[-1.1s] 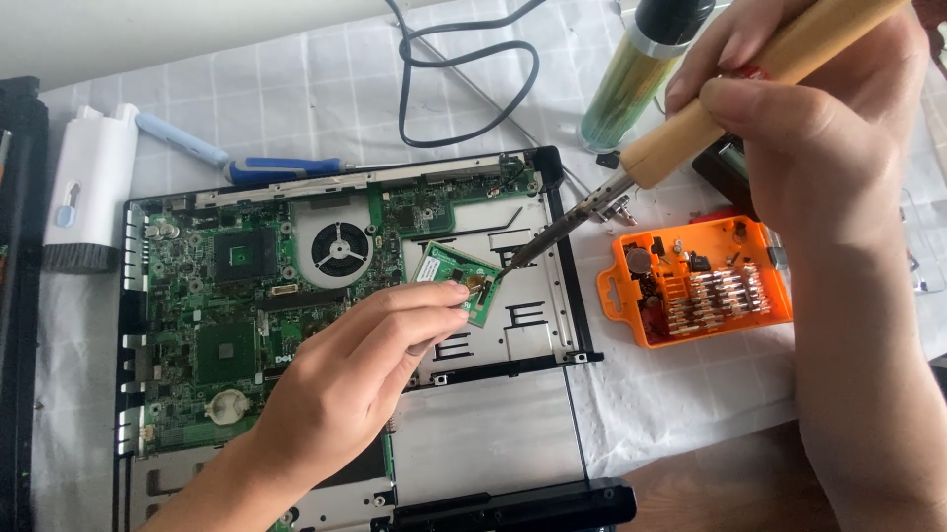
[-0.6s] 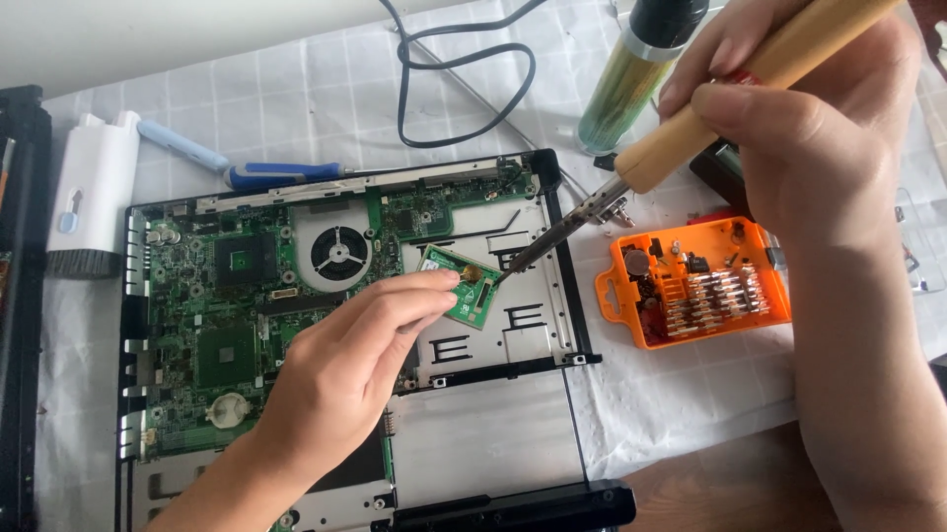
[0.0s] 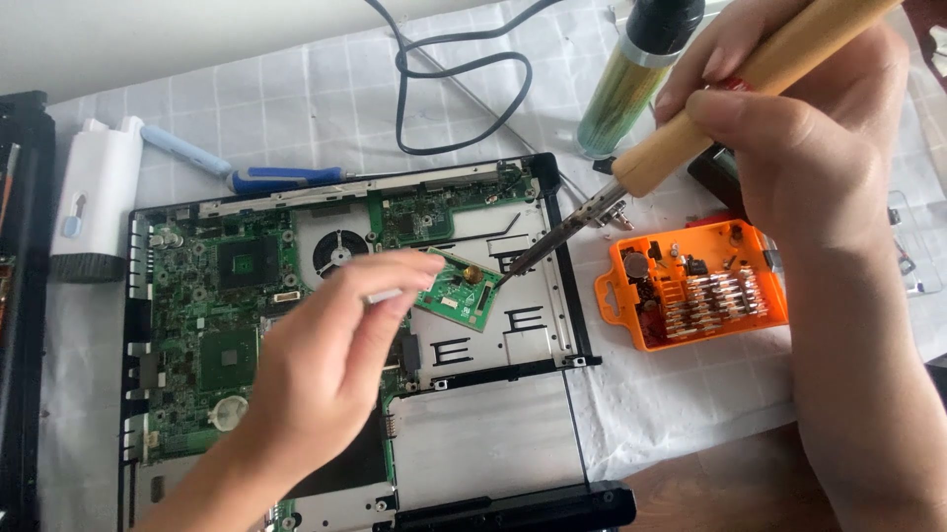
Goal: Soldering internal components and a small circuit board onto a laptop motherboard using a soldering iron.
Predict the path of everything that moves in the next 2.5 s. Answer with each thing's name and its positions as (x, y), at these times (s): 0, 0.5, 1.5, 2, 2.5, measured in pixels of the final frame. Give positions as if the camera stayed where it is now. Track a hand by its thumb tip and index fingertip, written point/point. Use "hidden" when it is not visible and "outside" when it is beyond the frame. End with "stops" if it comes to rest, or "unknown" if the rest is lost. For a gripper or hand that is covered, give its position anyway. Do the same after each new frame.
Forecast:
thin metal tweezers: (389, 294) (419, 272) (400, 284) (423, 293) hidden
small round brass-colored component: (472, 275) (472, 275) (472, 275) (477, 267) (483, 236)
left hand: (398, 300)/(425, 286) (426, 282)/(451, 268) (422, 293)/(443, 278) (441, 300)/(456, 279) (418, 286)/(438, 272)
right hand: (706, 113)/(729, 84) (691, 116)/(715, 85) (675, 117)/(698, 94) stops

